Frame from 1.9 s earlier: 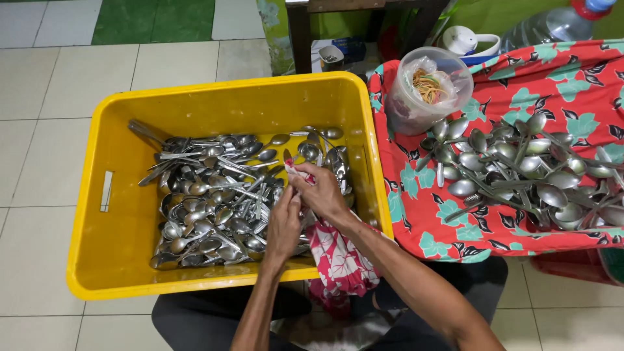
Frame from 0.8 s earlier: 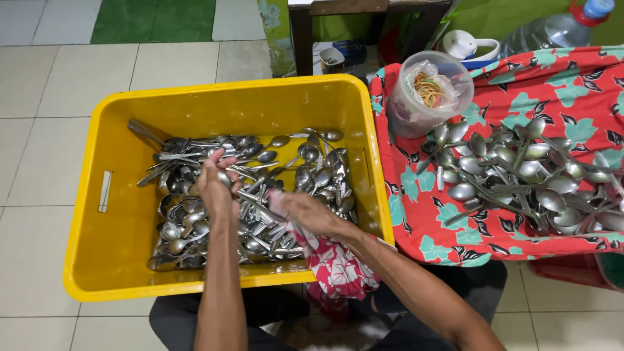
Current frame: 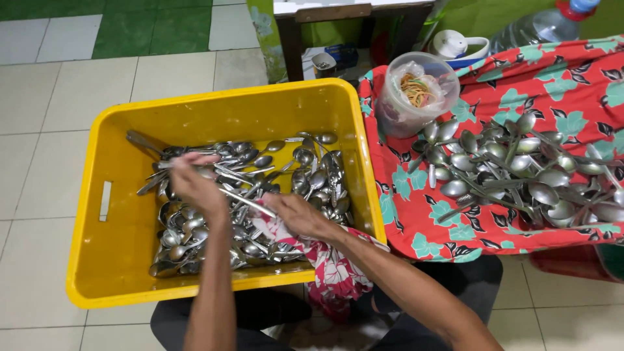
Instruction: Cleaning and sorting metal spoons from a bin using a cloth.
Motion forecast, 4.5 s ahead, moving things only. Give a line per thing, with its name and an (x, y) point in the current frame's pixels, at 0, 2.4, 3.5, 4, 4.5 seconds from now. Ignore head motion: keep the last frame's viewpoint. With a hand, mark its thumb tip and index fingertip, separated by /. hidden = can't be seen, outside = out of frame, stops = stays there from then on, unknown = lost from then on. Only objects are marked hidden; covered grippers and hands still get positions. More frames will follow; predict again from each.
pink and white floral cloth: (333, 265) (342, 243) (342, 239) (344, 240) (343, 247)
long metal spoon: (234, 194) (590, 123) stops
left hand: (177, 159)/(202, 154) outside/(495, 337) (287, 203)/(287, 208) (279, 192)/(268, 184) (279, 203)/(289, 209)
right hand: (269, 202)/(269, 217) (301, 181)/(307, 168) (332, 155)/(337, 152) (324, 173)/(324, 159) (308, 162)/(311, 156)

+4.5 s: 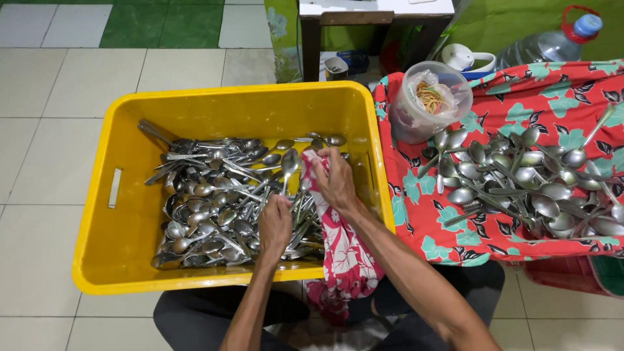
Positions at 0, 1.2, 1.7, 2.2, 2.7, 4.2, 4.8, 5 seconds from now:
metal spoon: (287, 180) (303, 188) (303, 196) (294, 190) (296, 189) (300, 185) (298, 190) (297, 191)
left hand: (282, 202)/(291, 209) (294, 205)/(304, 215) (283, 204)/(298, 205) (286, 200)/(295, 209) (290, 201)/(298, 212) (290, 202)/(301, 205) (291, 205)/(298, 211) (294, 205)/(301, 212)
right hand: (313, 163)/(316, 157) (308, 171)/(307, 167) (321, 159)/(319, 152) (301, 171)/(300, 170) (301, 173)/(296, 172) (323, 162)/(319, 156) (305, 170)/(300, 169) (302, 173)/(300, 173)

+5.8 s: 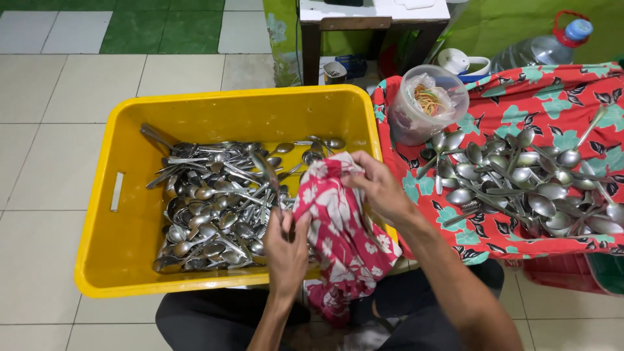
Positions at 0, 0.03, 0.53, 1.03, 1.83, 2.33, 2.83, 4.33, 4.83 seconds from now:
pink and white floral cloth: (343, 234) (341, 234) (338, 306) (334, 315) (345, 303) (363, 230) (330, 241) (324, 266) (340, 254)
metal spoon: (274, 187) (273, 190) (201, 285) (204, 284) (305, 258) (267, 207) (291, 178) (256, 199) (254, 177)
left hand: (304, 215)/(297, 231) (303, 220)/(297, 235) (273, 327)/(238, 313) (258, 339)/(231, 336) (347, 320)/(315, 314) (277, 241)/(293, 252) (287, 201)/(295, 207) (243, 160)/(261, 172) (253, 189)/(266, 187)
right hand: (339, 190)/(337, 168) (341, 192)/(339, 174) (417, 327)/(369, 266) (425, 338)/(414, 321) (365, 316)/(356, 305) (375, 210)/(389, 211) (304, 177)/(301, 184) (277, 214)/(274, 225) (316, 180)/(312, 172)

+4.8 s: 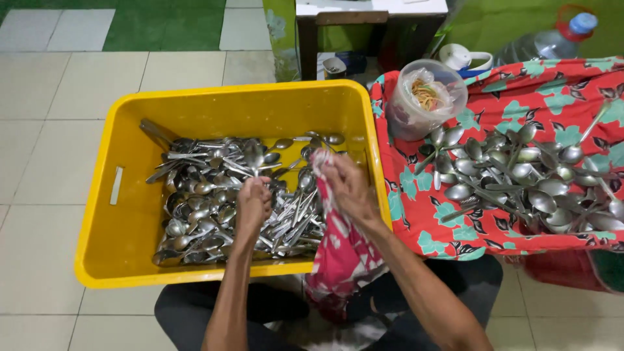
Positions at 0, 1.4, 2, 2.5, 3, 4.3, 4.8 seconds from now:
pink and white floral cloth: (341, 249) (338, 258) (332, 272) (329, 278) (331, 281) (340, 263) (333, 258)
metal spoon: (255, 171) (310, 188) (272, 202) (347, 168) (433, 190) stops
metal spoon with wide bowl: hidden hidden hidden hidden hidden (278, 180) (296, 181)
left hand: (255, 183)/(268, 181) (297, 207)/(298, 191) (260, 177)/(261, 187) (307, 136)/(305, 127) (306, 171)/(302, 182) (258, 195)/(258, 198) (274, 196)/(276, 199)
right hand: (318, 173)/(314, 166) (295, 184)/(303, 194) (291, 210)/(290, 204) (295, 236)/(302, 233) (300, 240)/(304, 235) (307, 191)/(304, 184) (306, 175)/(305, 170)

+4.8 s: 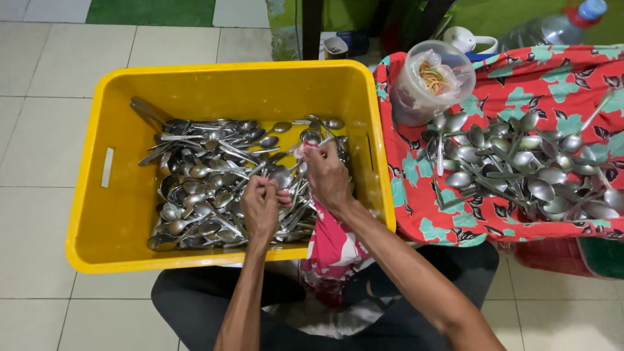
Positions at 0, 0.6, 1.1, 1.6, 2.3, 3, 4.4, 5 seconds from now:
pink and white floral cloth: (332, 244) (337, 227) (320, 226) (324, 235) (323, 236) (326, 234) (334, 238) (333, 232)
metal spoon with wide bowl: (295, 166) (244, 173) (280, 167) (265, 166) (279, 149) (281, 146) (296, 181) (278, 176)
left hand: (273, 180)/(274, 183) (205, 169)/(209, 169) (259, 151)/(262, 155) (239, 148)/(241, 150) (263, 158)/(265, 165) (289, 161)/(299, 160) (283, 191)/(296, 201) (274, 191)/(287, 194)
right hand: (305, 159)/(304, 154) (318, 156)/(315, 153) (288, 169)/(290, 167) (285, 182)/(299, 196) (294, 169)/(295, 186) (291, 166)/(299, 182) (299, 162)/(297, 164) (313, 151)/(312, 144)

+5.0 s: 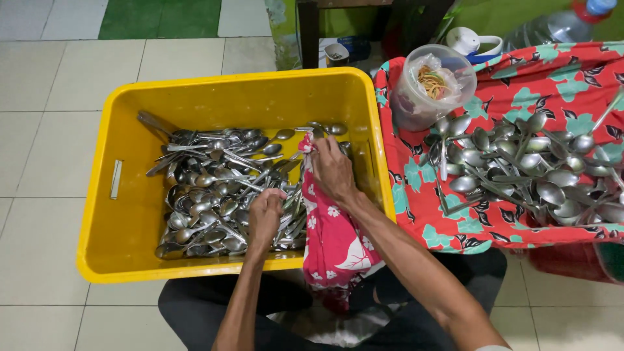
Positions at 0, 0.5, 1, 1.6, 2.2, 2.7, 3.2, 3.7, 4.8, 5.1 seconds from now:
pink and white floral cloth: (335, 237) (335, 238) (334, 242) (332, 241) (334, 237) (333, 243) (329, 232) (331, 241) (334, 259) (332, 248)
metal spoon with wide bowl: (280, 182) (285, 179) (290, 186) (292, 181) (292, 183) (288, 183) (295, 177) (301, 181) (277, 186) (293, 204)
left hand: (275, 197)/(289, 200) (276, 192)/(289, 202) (287, 195)/(292, 205) (284, 197)/(293, 201) (284, 198)/(289, 209) (285, 196)/(292, 202) (290, 193)/(300, 203) (289, 182)/(289, 203) (261, 163)/(280, 156) (259, 164)/(280, 162)
right hand: (314, 157)/(313, 150) (302, 162)/(298, 162) (292, 168)/(289, 167) (298, 163)/(290, 160) (304, 157)/(301, 158) (294, 166)/(291, 167) (311, 145)/(302, 146) (294, 165)/(291, 168) (279, 194)/(273, 191) (290, 181)/(284, 179)

